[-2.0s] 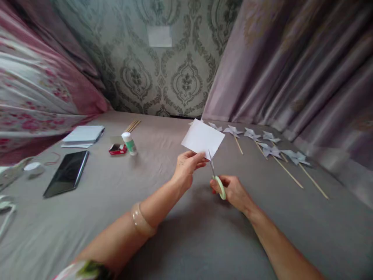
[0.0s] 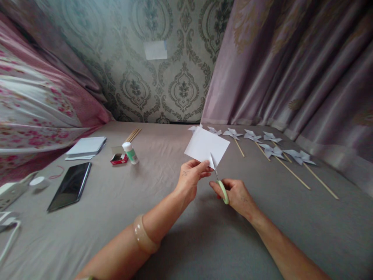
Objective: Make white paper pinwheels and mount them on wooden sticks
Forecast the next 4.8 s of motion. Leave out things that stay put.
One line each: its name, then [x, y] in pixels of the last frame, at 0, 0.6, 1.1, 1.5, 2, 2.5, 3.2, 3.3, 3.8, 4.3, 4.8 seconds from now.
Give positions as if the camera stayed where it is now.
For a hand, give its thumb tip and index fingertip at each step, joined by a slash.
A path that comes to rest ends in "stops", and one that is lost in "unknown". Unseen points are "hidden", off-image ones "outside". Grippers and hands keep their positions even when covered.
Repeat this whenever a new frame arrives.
white paper square: [207, 148] [207, 148] [207, 148] [206, 147] [205, 147] [215, 163] [224, 158] [222, 159] [204, 141] [206, 143] [206, 144]
scissors with pale green handles: [219, 180] [219, 180] [219, 181] [218, 180] [217, 181] [246, 164] [247, 169] [246, 170] [227, 176] [219, 185] [218, 183]
left hand: [211, 162]/[208, 166] [211, 160]/[208, 164] [210, 160]/[206, 165] [210, 159]/[207, 165] [208, 158]/[205, 165] [205, 170]/[209, 170] [220, 170]/[215, 172] [223, 174]/[218, 174] [205, 157]/[200, 160] [208, 157]/[204, 157] [209, 157]/[204, 158]
right hand: [209, 186]/[220, 196] [209, 185]/[219, 197] [208, 185]/[218, 197] [209, 185]/[219, 197] [208, 188]/[219, 198] [237, 167]/[235, 174] [233, 168]/[237, 175] [232, 169]/[235, 176] [219, 175]/[218, 189] [209, 188]/[218, 198] [209, 188]/[219, 198]

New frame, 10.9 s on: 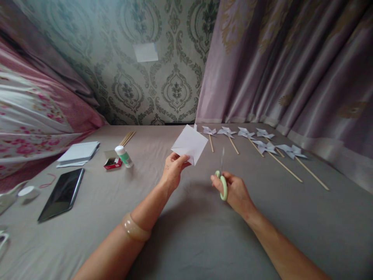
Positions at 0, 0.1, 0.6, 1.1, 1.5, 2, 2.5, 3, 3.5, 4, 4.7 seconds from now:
white paper square: [190, 144] [192, 148] [209, 171] [215, 159] [214, 159] [195, 142] stops
scissors with pale green handles: [221, 174] [233, 167] [237, 164] [244, 163] [244, 162] [211, 183] stops
left hand: [191, 157]/[189, 151] [191, 158]/[190, 153] [197, 165]/[197, 163] [208, 166]/[205, 166] [213, 172]/[208, 174] [200, 156]/[195, 161] [202, 158]/[199, 161] stops
right hand: [210, 178]/[216, 186] [221, 168]/[222, 177] [224, 167]/[228, 175] [229, 166]/[235, 172] [231, 163]/[236, 171] [202, 187]/[211, 197] stops

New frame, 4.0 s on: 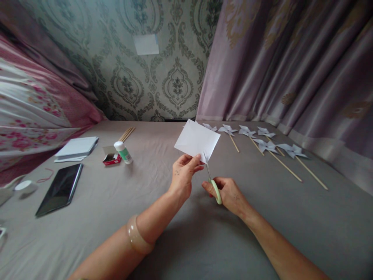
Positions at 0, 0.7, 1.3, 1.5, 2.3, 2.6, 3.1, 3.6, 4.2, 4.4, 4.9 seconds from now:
white paper square: [197, 141] [198, 140] [198, 145] [198, 146] [197, 148] [197, 148] [198, 149] [195, 148] [204, 157] [208, 164] [214, 153]
scissors with pale green handles: [212, 180] [212, 180] [210, 180] [210, 180] [209, 180] [209, 181] [209, 180] [208, 181] [234, 163] stops
left hand: [203, 155]/[198, 160] [203, 155]/[199, 160] [202, 158]/[198, 163] [202, 159]/[199, 164] [201, 160]/[198, 166] [202, 160]/[198, 166] [202, 161]/[198, 168] [199, 160]/[195, 166] [196, 166]/[197, 165] [198, 170]/[199, 169] [209, 165]/[206, 167]
right hand: [202, 185]/[211, 194] [202, 183]/[214, 194] [201, 183]/[211, 194] [201, 183]/[211, 193] [201, 183]/[212, 195] [201, 183]/[211, 194] [201, 182]/[211, 194] [200, 186]/[211, 195] [222, 163]/[226, 173] [221, 165]/[227, 174] [224, 162]/[227, 172]

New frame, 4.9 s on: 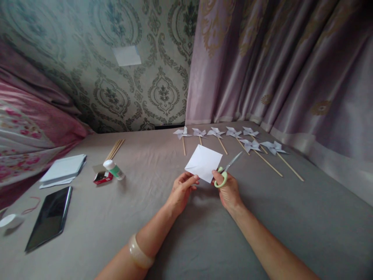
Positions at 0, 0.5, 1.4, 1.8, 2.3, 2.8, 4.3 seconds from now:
white paper square: [203, 163] [196, 163] [185, 155] [184, 155] [183, 155] [184, 155] [187, 157]
scissors with pale green handles: [224, 170] [216, 173] [201, 191] [201, 189] stops
left hand: [199, 176]/[197, 176] [196, 174]/[193, 173] [190, 168]/[187, 166] [190, 168]/[187, 166] [189, 168]/[187, 165] [189, 169]/[187, 166] [193, 171]/[191, 170]
right hand: [213, 171]/[216, 179] [206, 174]/[208, 180] [192, 195]/[204, 203] [192, 194]/[204, 203] [192, 193]/[204, 202] [194, 193]/[205, 201] [195, 191]/[205, 200]

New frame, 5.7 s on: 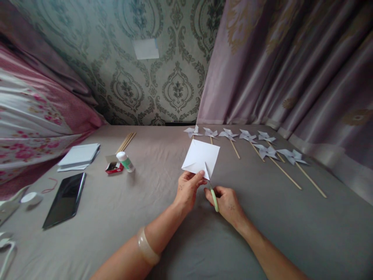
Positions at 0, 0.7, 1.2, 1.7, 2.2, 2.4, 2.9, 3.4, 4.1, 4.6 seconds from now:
white paper square: [201, 158] [193, 157] [201, 182] [204, 182] [199, 181] stops
scissors with pale green handles: [212, 190] [212, 197] [247, 190] [250, 186] [233, 188] [226, 197] [228, 193] [250, 192] [267, 211] hidden
green and white glue stick: [125, 162] [125, 162] [125, 162] [125, 162] [125, 162] [125, 162] [125, 162] [124, 165] [195, 170] [222, 170]
left hand: [205, 172]/[203, 170] [195, 168]/[193, 167] [190, 176]/[190, 175] [200, 193]/[203, 185] [228, 193]/[218, 187] [232, 189]/[226, 198] [215, 191]/[207, 184] [127, 166]/[120, 165] [197, 173]/[194, 167] [196, 189]/[196, 184]
right hand: [204, 191]/[213, 203] [203, 203]/[214, 209] [240, 199]/[252, 206] [243, 194]/[254, 196] [226, 195]/[233, 200] [221, 204]/[226, 207] [227, 204]/[224, 203] [248, 192]/[257, 201] [214, 184]/[210, 173] [224, 172]/[227, 168]

